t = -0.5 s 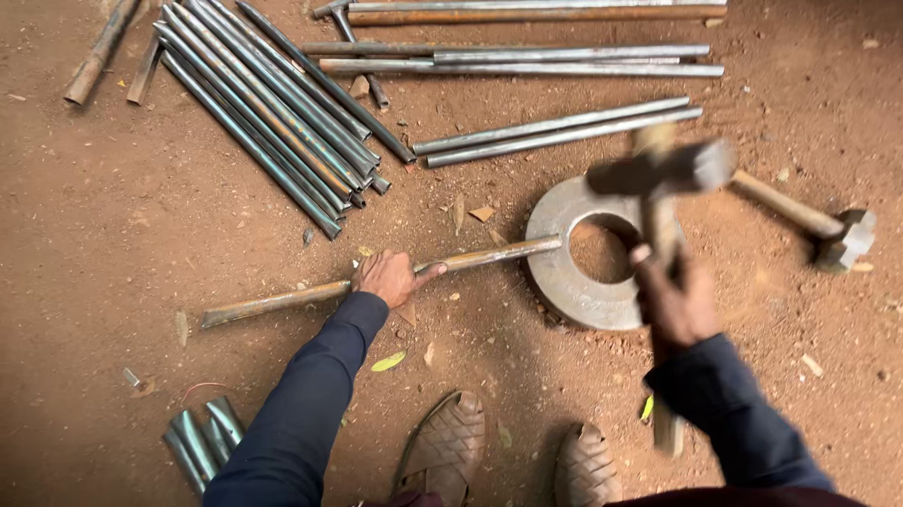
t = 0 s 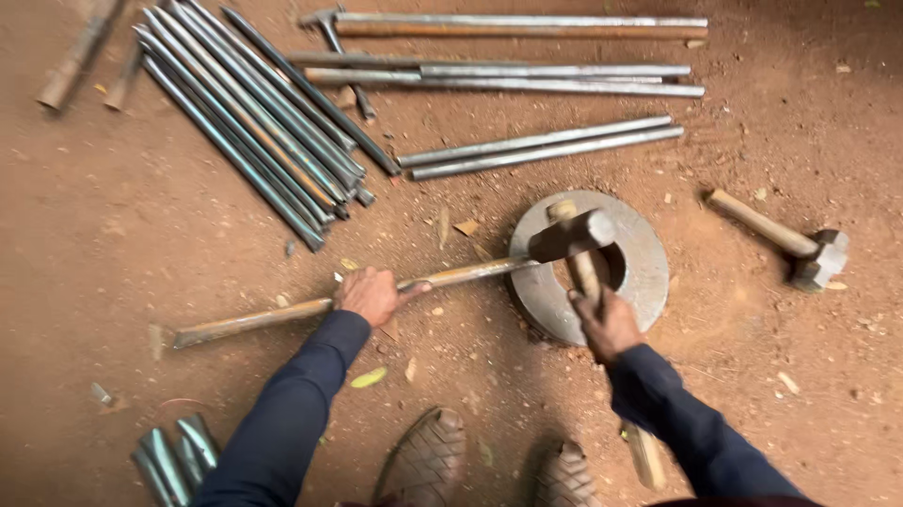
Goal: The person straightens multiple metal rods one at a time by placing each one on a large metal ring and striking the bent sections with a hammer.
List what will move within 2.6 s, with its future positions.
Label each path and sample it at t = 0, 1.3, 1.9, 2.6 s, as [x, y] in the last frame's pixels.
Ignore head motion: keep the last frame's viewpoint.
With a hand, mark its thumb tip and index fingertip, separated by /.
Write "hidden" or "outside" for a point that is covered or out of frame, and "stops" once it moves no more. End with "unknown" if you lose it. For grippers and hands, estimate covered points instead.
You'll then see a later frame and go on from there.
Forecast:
long-handled sledge hammer: [590, 289] [648, 238] [624, 229] [611, 316]
left hand: [426, 291]/[378, 304] [428, 289]/[381, 299] [428, 287]/[385, 298] [414, 298]/[388, 288]
right hand: [579, 293]/[582, 287] [637, 243]/[648, 233] [609, 242]/[604, 248] [604, 339]/[614, 347]

